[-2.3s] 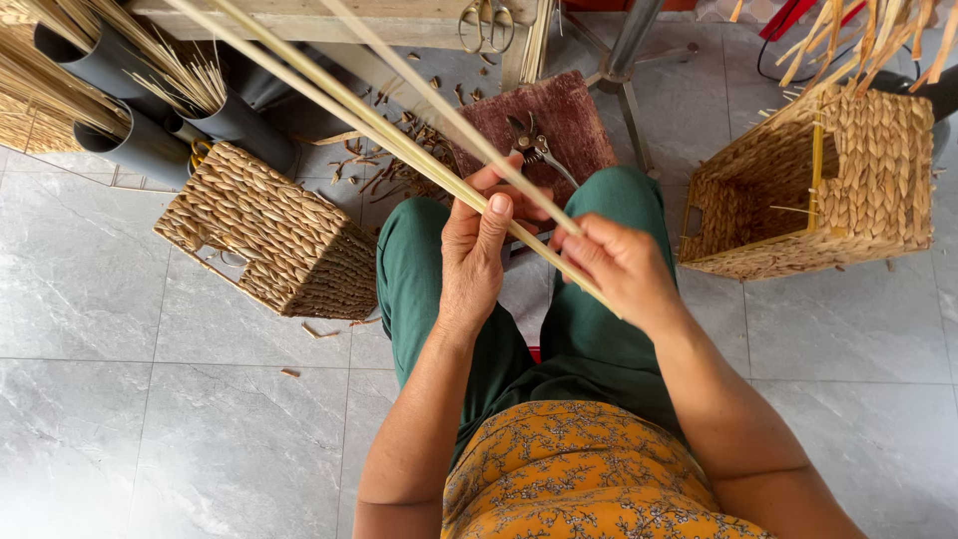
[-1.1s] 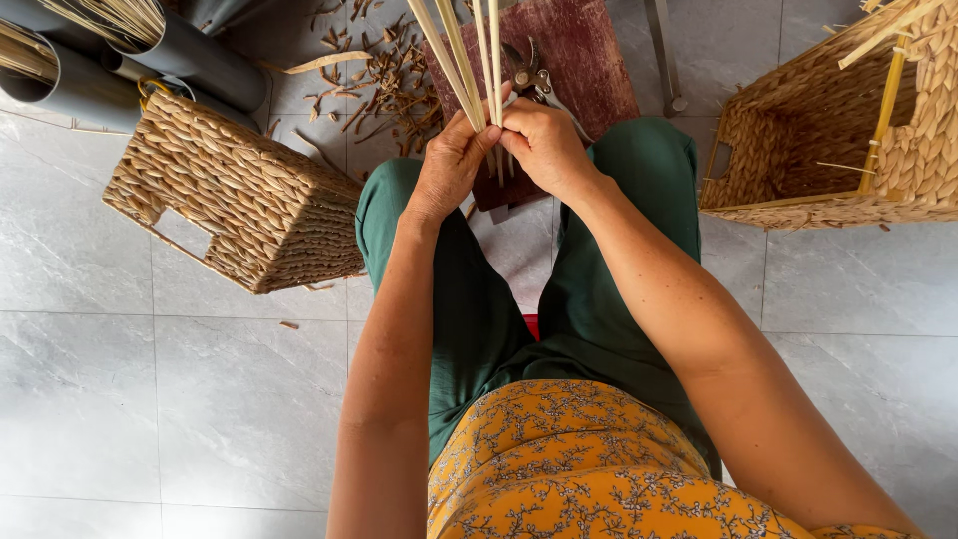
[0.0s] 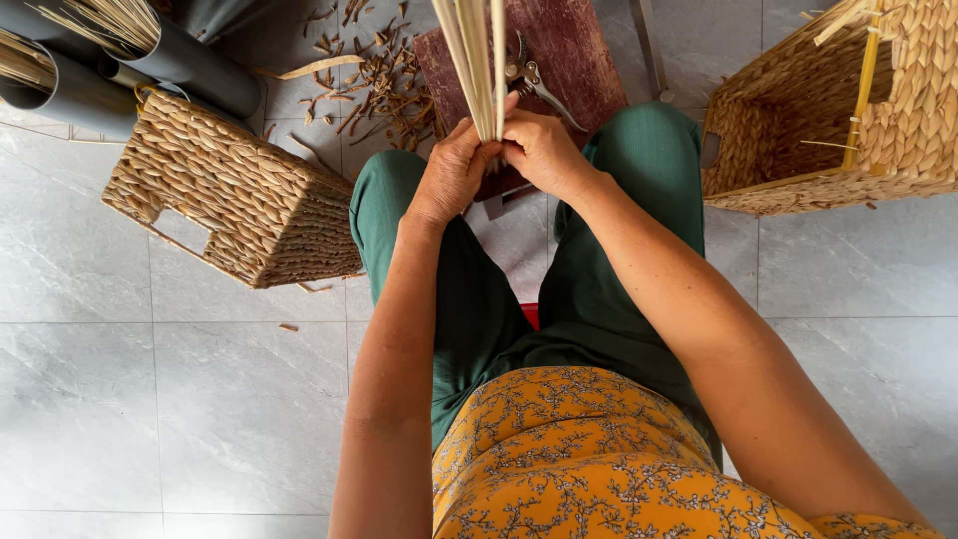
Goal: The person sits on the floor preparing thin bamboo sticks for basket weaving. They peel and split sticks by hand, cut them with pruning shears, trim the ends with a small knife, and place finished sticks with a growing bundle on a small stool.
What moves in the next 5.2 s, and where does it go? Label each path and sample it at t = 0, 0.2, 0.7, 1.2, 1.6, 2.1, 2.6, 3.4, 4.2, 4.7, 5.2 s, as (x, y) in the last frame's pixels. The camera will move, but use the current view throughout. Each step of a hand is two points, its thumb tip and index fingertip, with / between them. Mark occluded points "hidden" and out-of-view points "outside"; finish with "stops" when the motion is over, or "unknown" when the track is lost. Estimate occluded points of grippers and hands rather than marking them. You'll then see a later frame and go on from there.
pruning shears: (531, 78) (531, 78) (531, 78) (531, 78) (531, 78) (514, 85) (517, 76) (513, 124) (599, 256) (644, 283) (668, 275)
bundle of bamboo sticks: (481, 82) (481, 75) (451, 42) outside outside (387, 124) (141, 259) (385, 230) (478, 315) (486, 309) (397, 312)
left hand: (500, 146)/(511, 98) (499, 148)/(511, 104) (488, 105)/(473, 42) outside outside outside outside/(32, 13) (397, 295)/(413, 290) (443, 357)/(443, 349) (429, 371)/(430, 372) (355, 391)/(359, 391)
right hand: (498, 147)/(488, 135) (500, 149)/(491, 137) (481, 148)/(482, 138) (483, 151)/(488, 144) (482, 149)/(478, 141) (502, 111)/(506, 72) (489, 149)/(537, 74) (500, 153)/(520, 124) (651, 340)/(583, 271) (679, 359)/(620, 296) (698, 351)/(644, 283)

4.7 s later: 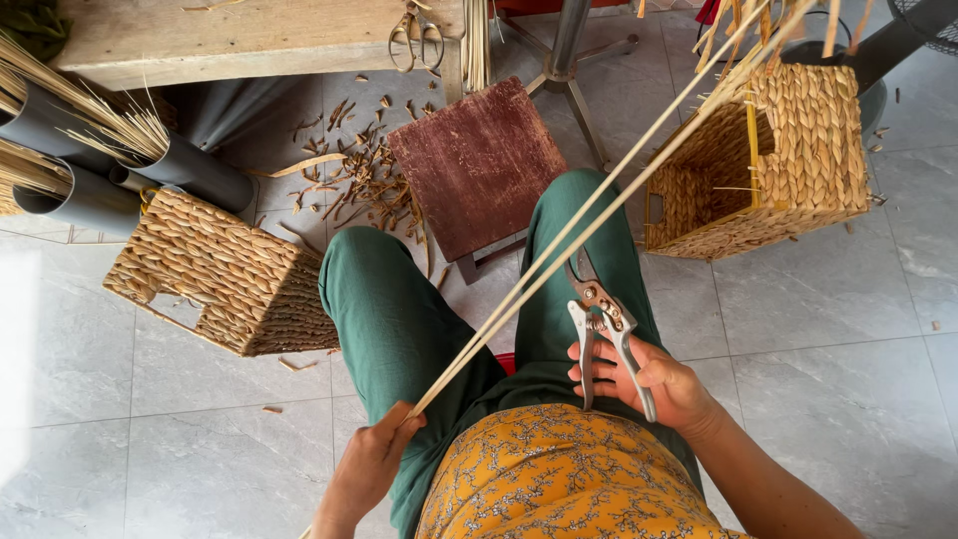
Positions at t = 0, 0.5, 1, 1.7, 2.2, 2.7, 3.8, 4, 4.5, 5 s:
pruning shears: (599, 310) (619, 302) (545, 350) (502, 351) (493, 349) (489, 342) (485, 328) (497, 301) (492, 278) (470, 219)
bundle of bamboo sticks: (464, 356) (381, 369) (441, 329) (454, 329) (454, 331) (458, 330) (424, 374) (417, 389) (413, 389) (418, 377)
left hand: (413, 421)/(414, 424) (340, 452)/(344, 453) (429, 358)/(439, 370) (451, 330)/(463, 356) (451, 328)/(470, 359) (456, 327)/(476, 353) (443, 319)/(456, 338) (438, 317)/(453, 333) (429, 317)/(443, 314) (433, 305)/(447, 303)
right hand: (639, 375)/(583, 328) (655, 365)/(602, 314) (590, 395)/(554, 370) (540, 393)/(506, 346) (526, 387)/(494, 347) (504, 366)/(501, 354) (500, 357)/(492, 345) (492, 326)/(482, 316) (474, 282)/(471, 287) (463, 254)/(476, 210)

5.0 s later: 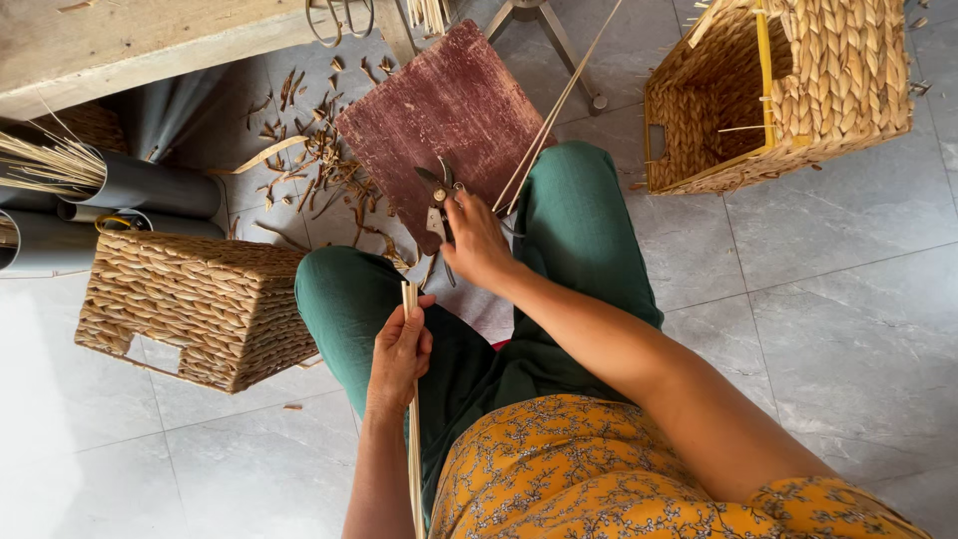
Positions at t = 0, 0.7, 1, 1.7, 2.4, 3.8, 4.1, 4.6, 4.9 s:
bundle of bamboo sticks: (413, 389) (412, 403) (411, 402) (408, 404) (457, 285) outside outside (345, 127) (349, 50)
thin bamboo stick: (554, 112) (554, 112) (580, 35) (577, 37) (512, 116) (284, 228) (437, 77) (452, 42) (441, 37)
thin bamboo stick: (548, 132) (548, 132) (580, 43) (576, 47) (504, 130) (251, 288) (392, 148) (438, 34) (453, 21)
left hand: (417, 312)/(432, 304) (413, 310)/(432, 307) (410, 314)/(428, 308) (404, 318)/(424, 313) (473, 290)/(480, 283) outside outside outside/(319, 31) (374, 2)/outside
right hand: (443, 243)/(449, 193) (490, 187)/(533, 137) (523, 166)/(551, 125) (542, 126)/(532, 124) (464, 368)/(452, 379) (320, 345)/(318, 352) (402, 55)/(414, 75) (428, 69)/(434, 63) (439, 99)/(438, 96)

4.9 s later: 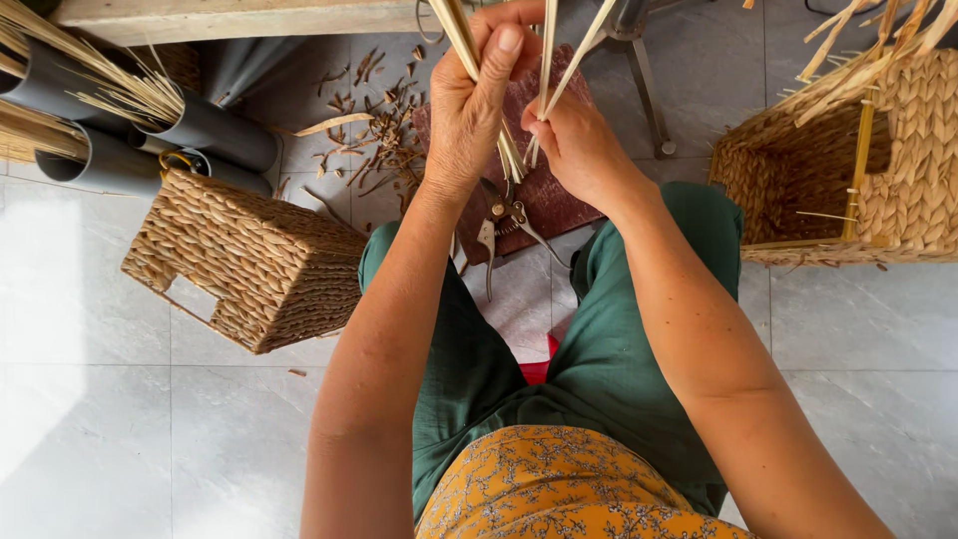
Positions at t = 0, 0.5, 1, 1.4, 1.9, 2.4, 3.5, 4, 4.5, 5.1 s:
pruning shears: (504, 213) (504, 213) (504, 213) (504, 213) (504, 213) (504, 213) (504, 213) (501, 219) (531, 241) (502, 291)
bundle of bamboo sticks: (470, 63) (508, 62) (513, 57) (513, 45) (516, 79) (427, 235) (406, 371) (409, 365) (412, 354) (430, 294)
thin bamboo stick: (546, 60) (536, 47) hidden hidden hidden outside (417, 155) (424, 167) (434, 175) (464, 179)
thin bamboo stick: (578, 57) hidden hidden hidden hidden outside (428, 153) (433, 166) (443, 174) (472, 178)
left hand: (510, 25)/(537, 13) (580, 68)/(575, 59) (580, 56)/(574, 69) (571, 49)/(566, 84) outside (422, 1)/(458, 22) (409, 296)/(429, 305) (416, 296)/(435, 305) (418, 290)/(439, 300) (434, 284)/(450, 297)
right hand: (532, 122)/(532, 119) (531, 135)/(525, 120) (528, 142)/(528, 109) (532, 151)/(538, 143) (516, 180)/(513, 183) (461, 295)/(450, 285) (504, 261)/(522, 212) (498, 278)/(519, 209) (524, 261)/(529, 235) (517, 314)/(495, 280)

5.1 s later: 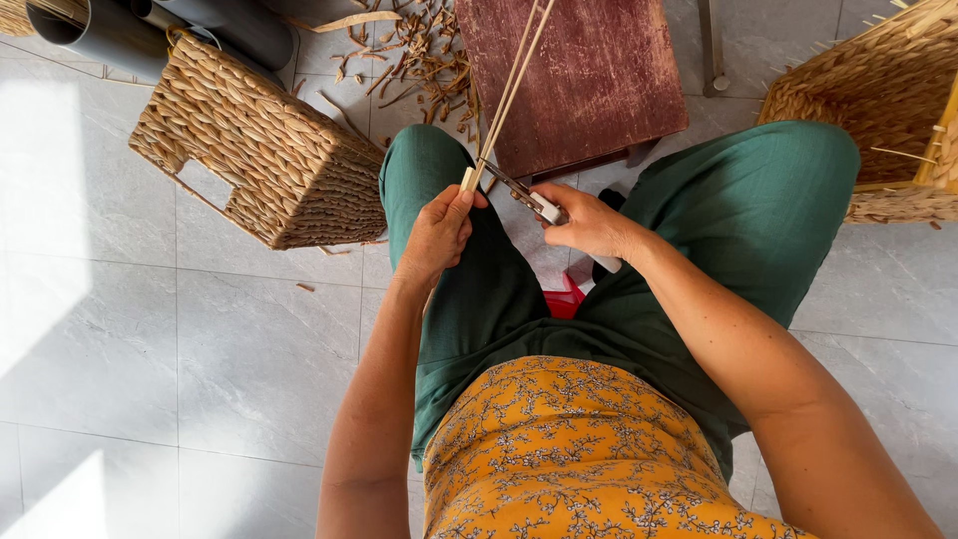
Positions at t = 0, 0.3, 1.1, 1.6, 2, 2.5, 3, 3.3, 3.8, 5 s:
pruning shears: (539, 205) (526, 201) (521, 190) (518, 201) (516, 197) (542, 179) (558, 110) (569, 112) stops
bundle of bamboo sticks: (461, 202) (472, 192) (476, 184) (474, 188) (462, 197) (446, 226) (433, 269) (426, 267) (592, 66) (621, 44)
thin bamboo stick: (512, 75) (524, 80) (528, 76) (542, 66) (537, 54) hidden hidden hidden hidden (565, 8)
thin bamboo stick: (521, 75) (535, 81) (537, 76) (553, 67) (559, 65) hidden hidden hidden hidden (575, 11)
left hand: (466, 191)/(481, 208) (473, 190)/(486, 209) (475, 184)/(489, 205) (474, 187)/(485, 209) (469, 187)/(483, 205) (461, 186)/(475, 210) (455, 186)/(472, 211) (433, 114)/(457, 136) outside (504, 118)/(513, 121)
right hand: (548, 235)/(528, 199) (538, 231)/(516, 192) (529, 225)/(517, 205) (521, 231)/(515, 208) (517, 232)/(517, 214) (527, 207)/(538, 174) (548, 159)/(573, 78) (496, 186)/(503, 135) (543, 146)/(536, 188) (575, 105)/(556, 108)

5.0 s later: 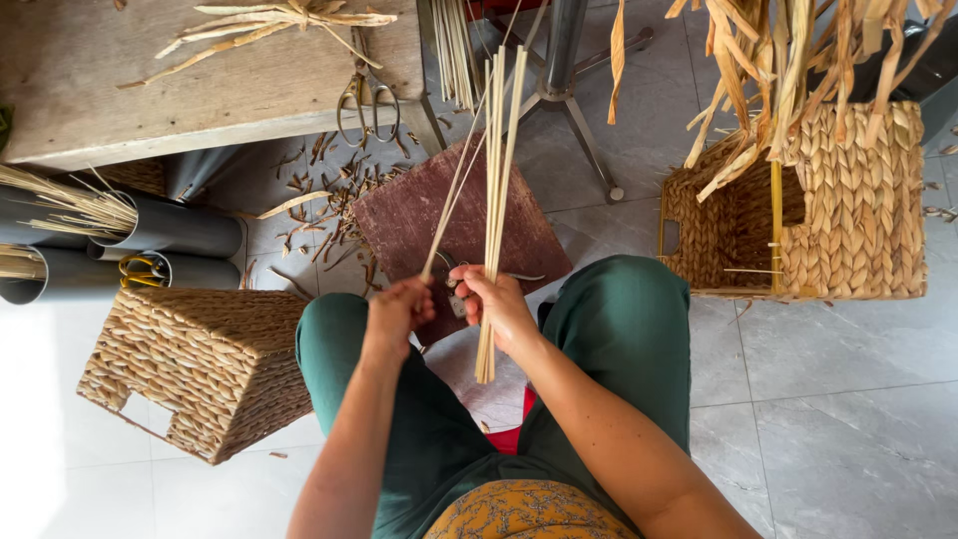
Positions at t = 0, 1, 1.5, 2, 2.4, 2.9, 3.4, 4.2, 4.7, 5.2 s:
bundle of bamboo sticks: (495, 217) (376, 238) (458, 202) (429, 147) (433, 143) (464, 217) stops
thin bamboo stick: (455, 180) (395, 166) (279, 212) (267, 196) (309, 204) (290, 158) (253, 199) (238, 273) (368, 318) (404, 263)
thin bamboo stick: (464, 180) (406, 163) (300, 203) (324, 187) (367, 193) (375, 136) (394, 161) (397, 190) (390, 201) (312, 241)
left hand: (419, 283)/(429, 281) (456, 337)/(454, 332) (442, 339)/(447, 338) (449, 332)/(456, 329) (456, 329)/(465, 327) (462, 337)/(472, 335) (477, 353)/(487, 354) (396, 352)/(396, 333) (411, 362)/(411, 349) (478, 395)/(477, 382)
right hand: (469, 272)/(456, 275) (434, 302)/(437, 307) (487, 232)/(488, 233) (500, 203)/(507, 189) (493, 205)/(508, 170) (447, 266)/(448, 256) (454, 307)/(449, 310) (497, 293)/(490, 281) (502, 298)/(497, 282) (460, 348)/(454, 352)

